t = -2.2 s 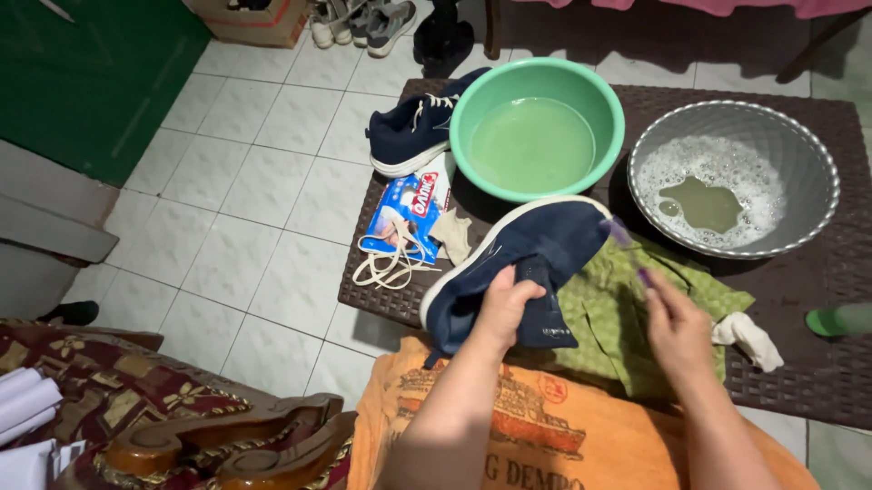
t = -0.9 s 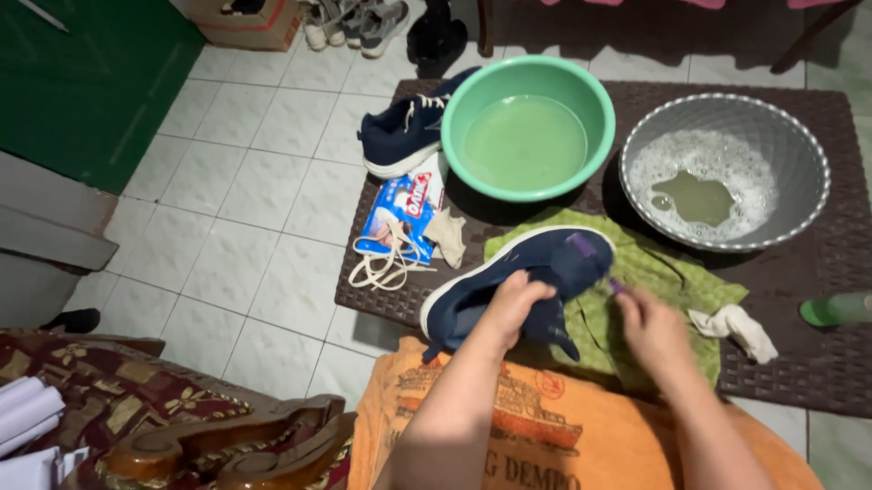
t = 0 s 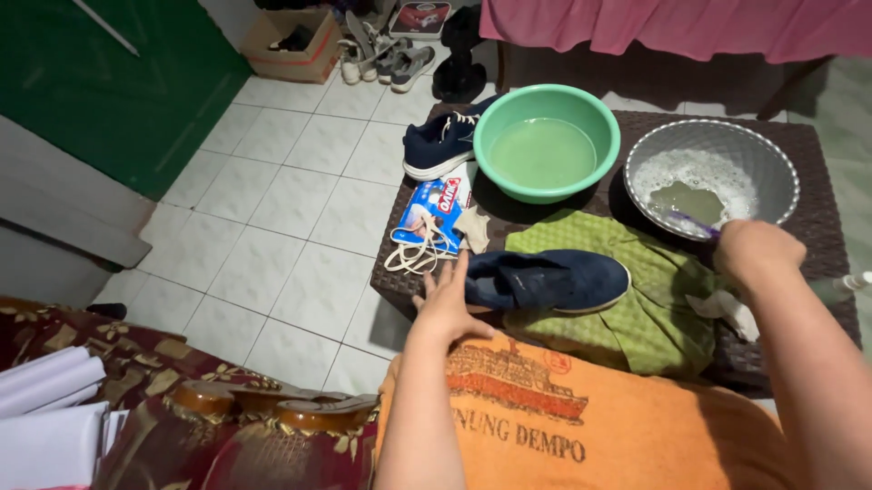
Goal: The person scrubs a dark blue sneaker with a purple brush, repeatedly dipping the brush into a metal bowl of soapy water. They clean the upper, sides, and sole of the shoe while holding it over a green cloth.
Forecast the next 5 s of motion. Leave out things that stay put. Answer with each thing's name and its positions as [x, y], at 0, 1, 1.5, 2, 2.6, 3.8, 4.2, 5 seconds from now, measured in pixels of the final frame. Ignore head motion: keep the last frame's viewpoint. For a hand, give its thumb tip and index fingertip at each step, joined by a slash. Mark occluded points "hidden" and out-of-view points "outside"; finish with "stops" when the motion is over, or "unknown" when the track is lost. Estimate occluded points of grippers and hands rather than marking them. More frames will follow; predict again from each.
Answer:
dark blue sneaker without laces: [548, 280] [555, 246] [554, 240] [553, 240] [565, 260] [573, 261] [575, 262] [576, 253]
purple brush: [696, 225] [630, 260] [626, 263] [601, 272] [627, 279] [629, 287] [629, 287] [650, 275]
left hand: [493, 334]/[463, 249] [521, 272]/[484, 240] [513, 255]/[487, 235] [510, 259]/[486, 240] [526, 291]/[499, 237] [538, 296]/[514, 240] [539, 299]/[518, 241] [529, 271]/[505, 248]
right hand: [739, 261]/[736, 258] [641, 286]/[640, 280] [638, 300]/[639, 292] [615, 304]/[614, 294] [643, 313]/[642, 305] [641, 315]/[641, 306] [644, 312]/[645, 306] [661, 310]/[664, 299]

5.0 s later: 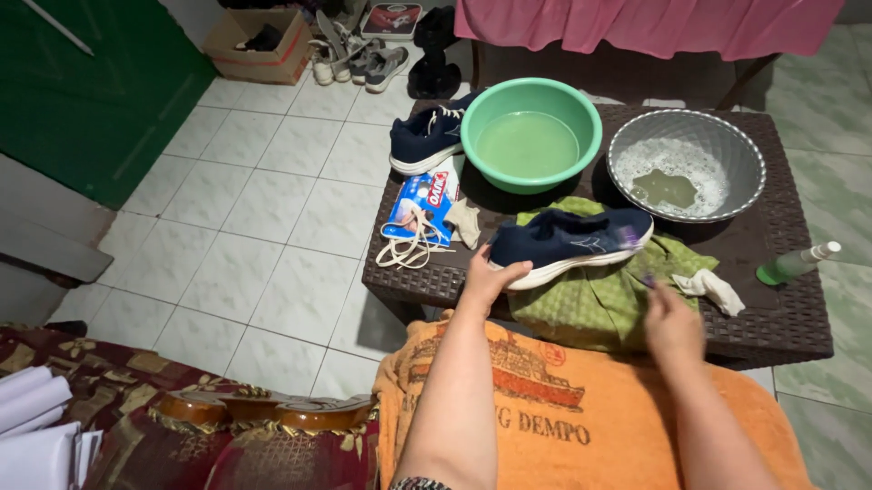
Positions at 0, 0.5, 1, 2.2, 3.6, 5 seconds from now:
dark blue sneaker without laces: [570, 244] [565, 237] [559, 228] [560, 232] [555, 242] [565, 256]
purple brush: [639, 261] [626, 252] [572, 279] [567, 244] [549, 271] [587, 271]
left hand: [526, 263]/[498, 242] [518, 244]/[502, 242] [509, 234]/[497, 239] [548, 248]/[500, 227] [527, 257]/[482, 245] [541, 279]/[500, 245]
right hand: [651, 295]/[652, 284] [639, 289]/[638, 272] [583, 307]/[580, 291] [588, 277]/[581, 266] [562, 299]/[562, 289] [594, 307]/[587, 305]

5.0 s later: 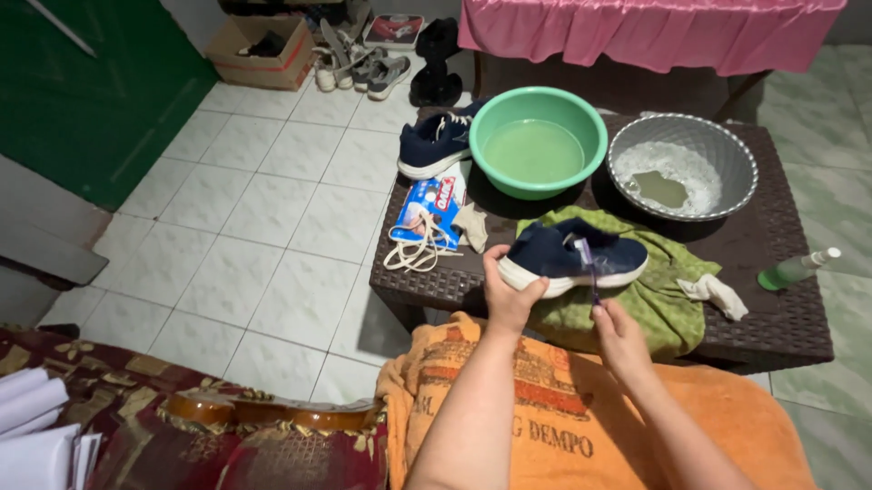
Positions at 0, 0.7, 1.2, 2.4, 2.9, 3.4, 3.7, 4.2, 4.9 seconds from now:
dark blue sneaker without laces: [572, 257] [576, 260] [577, 264] [600, 275] [604, 277] [592, 266] [589, 263] stops
purple brush: [591, 274] [593, 274] [621, 254] [646, 262] [672, 250] [658, 259] [674, 261] [645, 269] [624, 283]
left hand: [549, 279]/[508, 247] [552, 288]/[524, 250] [561, 291]/[530, 251] [546, 318]/[562, 255] [549, 322]/[562, 259] [543, 313]/[538, 248] [536, 310]/[537, 251] [555, 304]/[529, 242] [556, 295]/[519, 243]
right hand: [598, 308]/[591, 307] [623, 294]/[624, 293] [659, 278]/[652, 267] [659, 278]/[669, 265] [705, 288]/[697, 276] [671, 283]/[677, 293] [687, 291]/[689, 298] [666, 298]/[658, 294] [641, 316]/[632, 309]

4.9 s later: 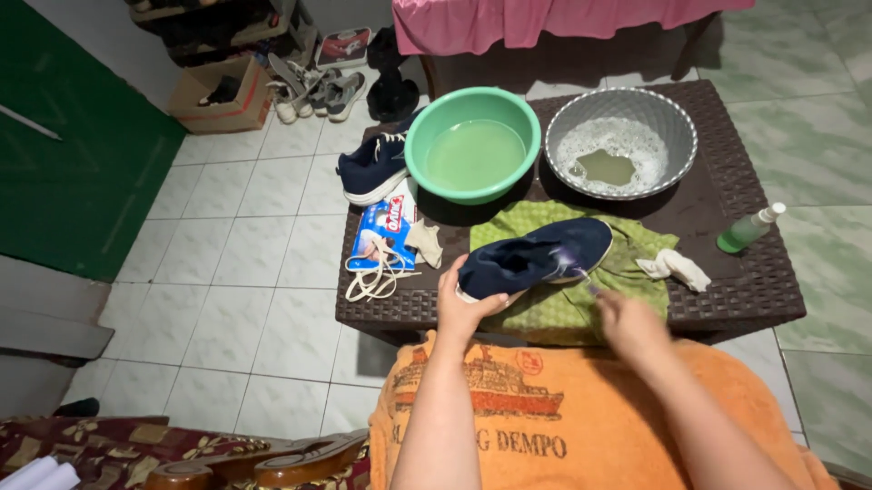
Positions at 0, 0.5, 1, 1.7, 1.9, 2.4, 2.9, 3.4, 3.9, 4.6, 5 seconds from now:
dark blue sneaker without laces: [535, 259] [533, 258] [523, 254] [506, 263] [520, 260] [549, 256] [552, 257] [553, 255] [552, 257] [550, 255] [542, 250]
purple brush: [579, 275] [615, 241] [562, 275] [517, 293] [583, 253] [554, 277] [583, 250] [558, 275] [555, 267] [639, 174] [636, 163]
left hand: [508, 303]/[466, 255] [507, 299]/[464, 263] [490, 282]/[467, 268] [482, 305]/[440, 291] [501, 313]/[474, 265] [504, 312]/[490, 253] [506, 312]/[499, 253] [509, 309]/[502, 253] [512, 311]/[498, 256] [517, 297]/[492, 251] [516, 304]/[489, 252]
right hand: [599, 307]/[593, 299] [629, 274]/[626, 267] [585, 303]/[572, 289] [538, 334]/[527, 315] [598, 285]/[597, 275] [577, 308]/[574, 296] [603, 284]/[599, 271] [577, 305]/[577, 298] [582, 298]/[582, 284] [664, 197]/[678, 191] [672, 180]/[675, 171]

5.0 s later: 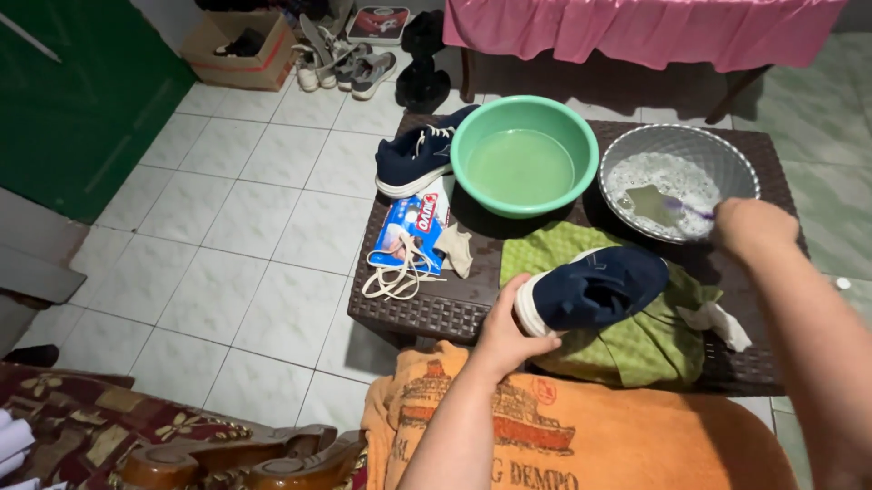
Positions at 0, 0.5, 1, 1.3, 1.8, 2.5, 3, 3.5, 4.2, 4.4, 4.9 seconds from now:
dark blue sneaker without laces: [593, 289] [592, 303] [606, 323] [607, 328] [595, 310] [596, 308] [587, 301] [558, 273] [572, 293] [570, 296] [566, 288]
purple brush: [691, 210] [649, 249] [638, 305] [615, 316] [572, 356] [636, 324] [596, 321] [575, 297] [611, 310] [573, 308] [658, 290]
left hand: [556, 342]/[530, 279] [575, 344]/[540, 287] [568, 380]/[562, 305] [564, 382]/[564, 312] [579, 353]/[547, 291] [579, 353]/[537, 298] [557, 340]/[523, 278] [517, 300]/[480, 275] [533, 308]/[490, 274] [530, 317]/[484, 272] [526, 303]/[482, 276]
right hand: [728, 235]/[729, 225] [693, 289]/[686, 264] [681, 332]/[671, 315] [660, 346]/[649, 328] [625, 394]/[611, 366] [647, 362]/[648, 348] [619, 357]/[617, 341] [594, 324]/[594, 314] [626, 339]/[626, 335] [593, 343]/[590, 336] [666, 323]/[662, 323]

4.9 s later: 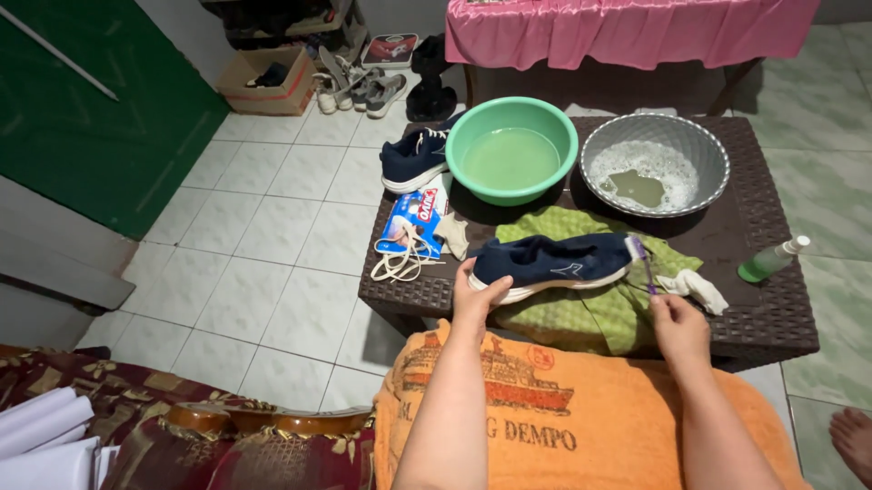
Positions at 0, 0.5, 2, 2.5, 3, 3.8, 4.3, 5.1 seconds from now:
dark blue sneaker without laces: [552, 264] [552, 273] [548, 276] [536, 261] [531, 270] [533, 266] [536, 271] [528, 273]
purple brush: [644, 268] [603, 278] [663, 195] [673, 202] [578, 265] [575, 271] [551, 296] [624, 252]
left hand: [515, 277]/[478, 259] [529, 274]/[514, 266] [533, 248]/[543, 255] [548, 272]/[529, 276] [542, 291]/[527, 280] [494, 253]/[525, 248] [490, 259]/[524, 253] [541, 284]/[533, 290]
right hand: [653, 298]/[651, 299] [620, 305]/[617, 307] [702, 225]/[696, 209] [701, 230]/[700, 214] [599, 291]/[595, 279] [590, 298]/[594, 295] [571, 320]/[572, 307] [635, 284]/[635, 281]

